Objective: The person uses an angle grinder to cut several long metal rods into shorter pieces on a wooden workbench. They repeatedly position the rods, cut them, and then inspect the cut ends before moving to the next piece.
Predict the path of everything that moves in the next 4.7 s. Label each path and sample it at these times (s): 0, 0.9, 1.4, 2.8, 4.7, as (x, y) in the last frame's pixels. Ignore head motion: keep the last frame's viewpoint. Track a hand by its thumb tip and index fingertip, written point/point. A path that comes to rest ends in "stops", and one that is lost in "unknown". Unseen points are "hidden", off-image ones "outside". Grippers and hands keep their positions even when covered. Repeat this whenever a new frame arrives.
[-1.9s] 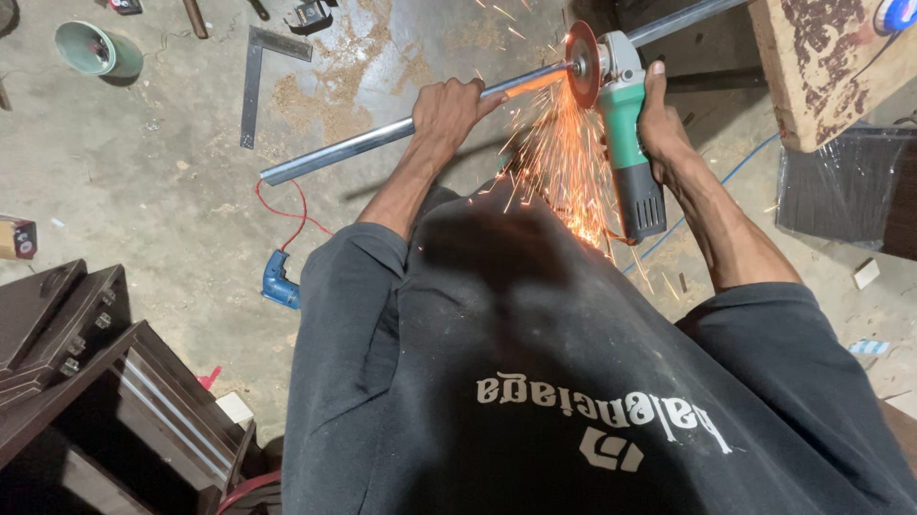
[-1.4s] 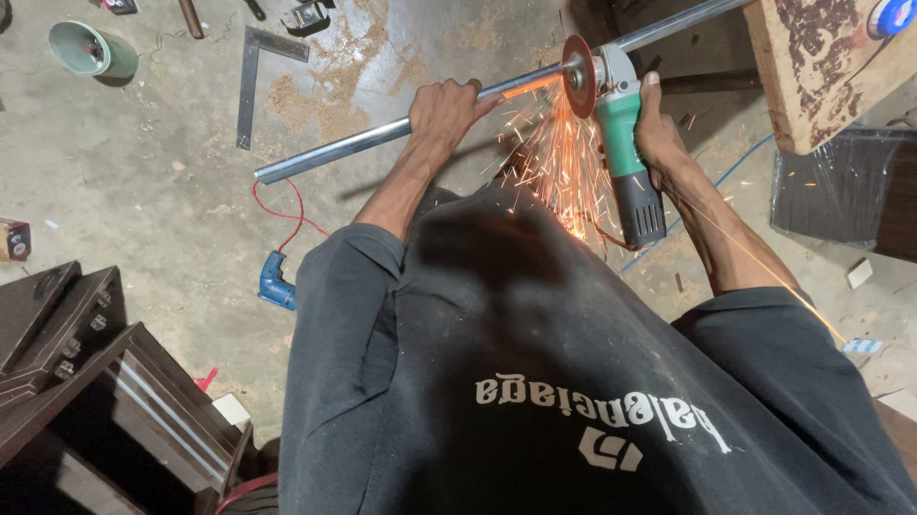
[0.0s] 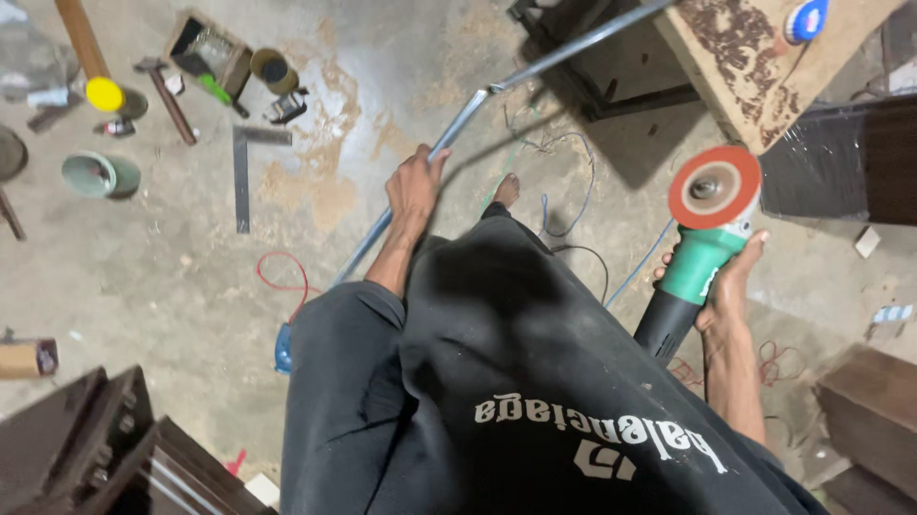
green angle grinder with red disc: (696, 265) (745, 268) (747, 258) (769, 204) (837, 48)
short square metal tube: (413, 186) (379, 147) (390, 152) (406, 122) (406, 122)
left hand: (447, 148)/(429, 155) (404, 135)/(404, 116) (412, 140)/(408, 121) (555, 218)/(570, 205) (460, 184)/(465, 192)
right hand: (772, 234)/(683, 240) (818, 270)/(730, 252) (816, 257)/(728, 241) (810, 225)/(731, 199) (705, 112)/(735, 100)

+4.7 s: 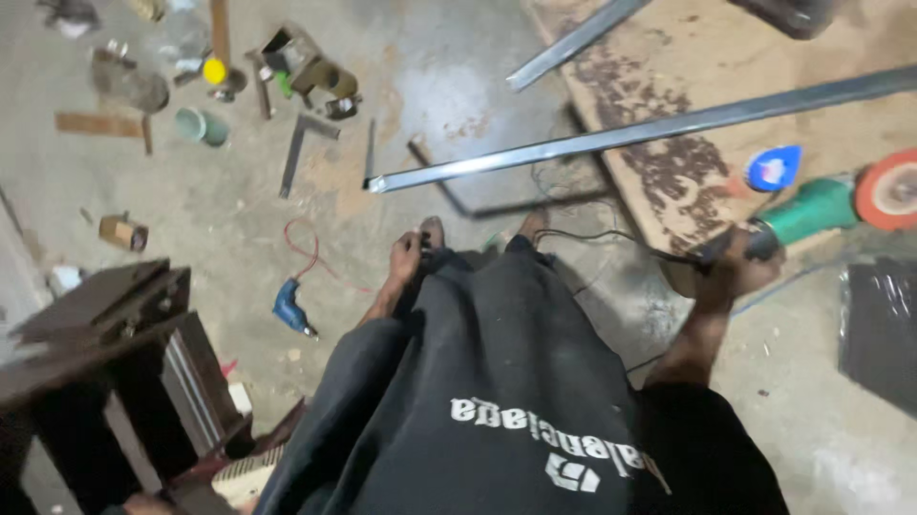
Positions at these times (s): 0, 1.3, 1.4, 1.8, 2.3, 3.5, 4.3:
long square metal tube: (702, 120) (781, 99) (789, 83) (802, 108) (749, 122) (726, 117) (722, 122)
short square metal tube: (370, 150) (330, 127) (343, 152) (254, 44) outside (247, 111) (566, 88)
left hand: (420, 218)/(433, 226) (368, 114)/(369, 118) (359, 116)/(365, 122) (327, 81)/(331, 88) (312, 81)/(309, 81) (278, 106)/(301, 128) (494, 156)/(484, 146)
right hand: (714, 229)/(752, 227) (519, 121)/(511, 129) (515, 111)/(511, 116) (457, 135)/(452, 137) (419, 145)/(427, 143) (425, 148)/(432, 146) (417, 203)/(427, 189)

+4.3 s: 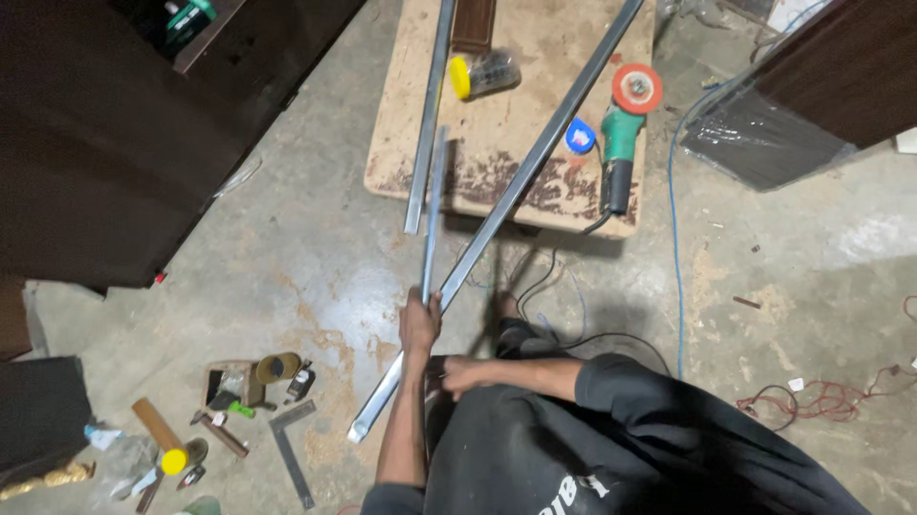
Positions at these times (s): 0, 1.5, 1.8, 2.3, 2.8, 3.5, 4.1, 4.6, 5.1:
green angle grinder with red disc: (620, 136) (620, 136) (625, 134) (586, 157) (531, 283) (741, 253) (723, 305) (825, 263) (839, 262)
long square metal tube: (533, 162) (533, 162) (533, 162) (533, 162) (533, 162) (524, 161) (511, 177) (542, 108) (542, 136)
short square metal tube: (433, 222) (411, 106) (409, 133) stops
left hand: (437, 293)/(425, 296) (409, 168)/(390, 153) (530, 283)/(522, 277) (641, 267)/(606, 255) (578, 345)/(563, 336) (410, 408)/(396, 405) (457, 311)/(428, 303) (498, 221)/(478, 239) (498, 318)/(486, 331)
right hand: (423, 375)/(418, 361) (631, 186)/(647, 180) (607, 183)/(618, 182) (604, 196)/(590, 191) (585, 212)/(559, 251) (838, 198)/(748, 209) (820, 267)/(728, 267) (868, 280)/(788, 259) (836, 250)/(752, 243)

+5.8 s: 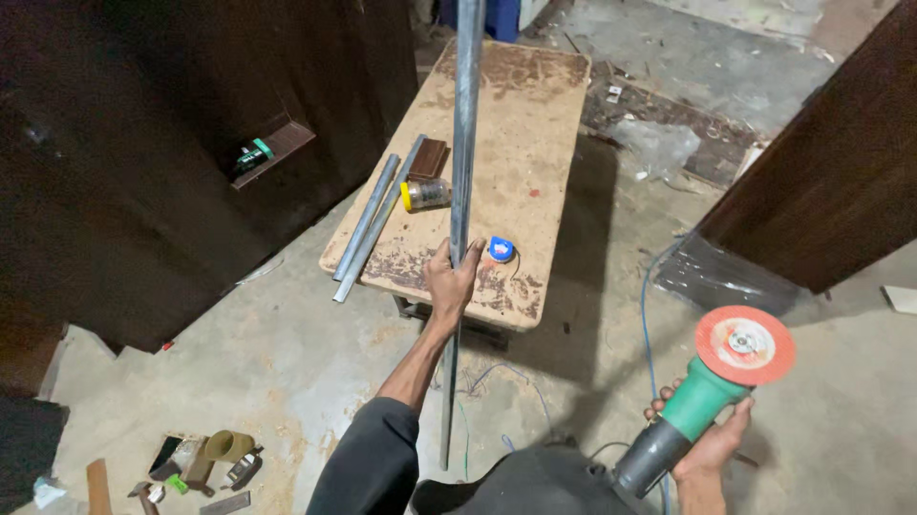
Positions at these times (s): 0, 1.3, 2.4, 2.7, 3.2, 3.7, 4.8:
green angle grinder with red disc: (699, 399) (772, 315) (708, 126) (718, 103) (706, 51) (675, 14) (631, 43)
long square metal tube: (461, 200) (459, 256) (463, 199) (511, 128) (526, 101) (534, 67) (542, 63)
left hand: (475, 251)/(469, 257) (335, 325)/(353, 298) (442, 225)/(425, 239) (509, 154)/(495, 143) (523, 133)/(513, 120) (555, 95)/(540, 90) (649, 67)/(633, 62)
right hand: (757, 403)/(683, 383) (822, 302)/(759, 298) (737, 101)/(695, 128) (749, 77)/(705, 107) (738, 29)/(695, 51) outside/(665, 11) (652, 22)/(623, 45)

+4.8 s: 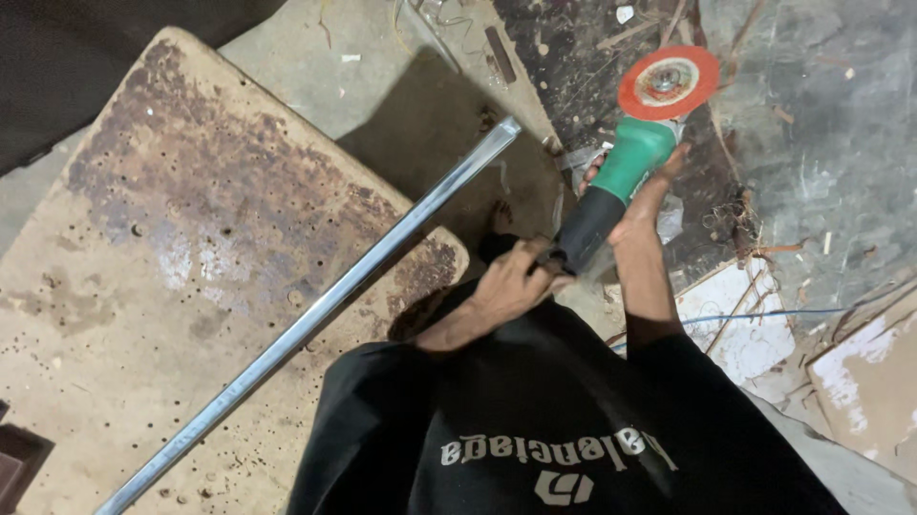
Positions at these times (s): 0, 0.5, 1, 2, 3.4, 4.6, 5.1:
green angle grinder with red disc: (630, 160) (647, 172) (640, 183) (587, 146) (588, 141) stops
long square metal tube: (301, 329) (301, 329) (266, 359) (283, 357) stops
left hand: (580, 292)/(564, 263) (557, 283)/(554, 272) (450, 197)/(435, 188) (471, 185)/(442, 190) stops
right hand: (697, 149)/(617, 151) (712, 172)/(634, 166) (689, 140)/(618, 170) (578, 91)/(567, 140) (572, 90)/(583, 122) (570, 85)/(575, 116) (573, 88)/(576, 124)

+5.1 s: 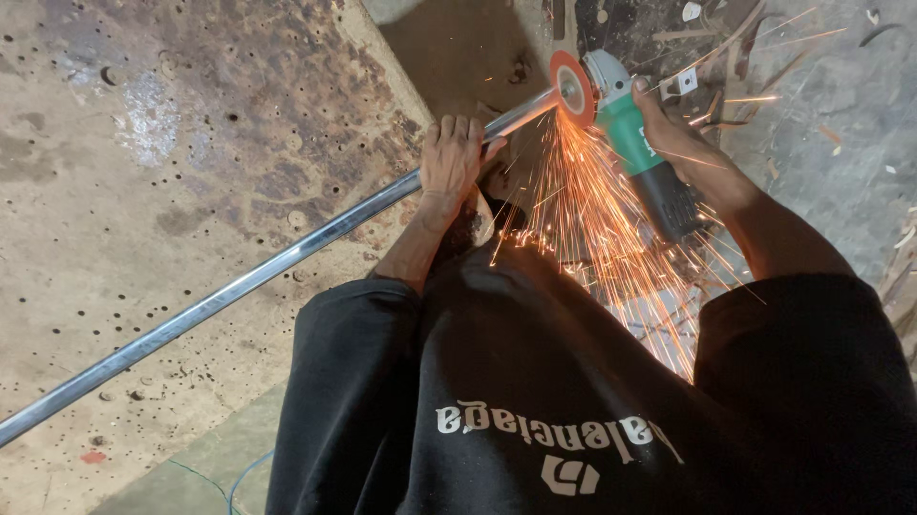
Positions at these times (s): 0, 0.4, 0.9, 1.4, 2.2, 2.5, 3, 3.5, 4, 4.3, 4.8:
green angle grinder with red disc: (630, 139) (629, 143) (629, 165) (666, 199) (632, 124) (633, 121) (630, 118) (632, 119) (628, 130) stops
long square metal tube: (265, 272) (265, 269) (260, 270) (260, 255) (263, 255) stops
left hand: (503, 139)/(470, 137) (503, 138)/(471, 134) (501, 139)/(470, 130) (487, 122)/(465, 110) (492, 123)/(469, 108) (493, 124)/(471, 102) (493, 121)/(468, 108) (495, 121)/(470, 113) (495, 119)/(469, 103) stops
right hand: (642, 83)/(622, 119) (640, 90)/(619, 129) (639, 117)/(616, 159) (691, 146)/(644, 184) (647, 65)/(612, 111) (647, 63)/(611, 108) (645, 57)/(609, 102) (643, 59)/(612, 111) (639, 76)/(612, 121) (638, 80)/(615, 117) (636, 81)/(610, 125)

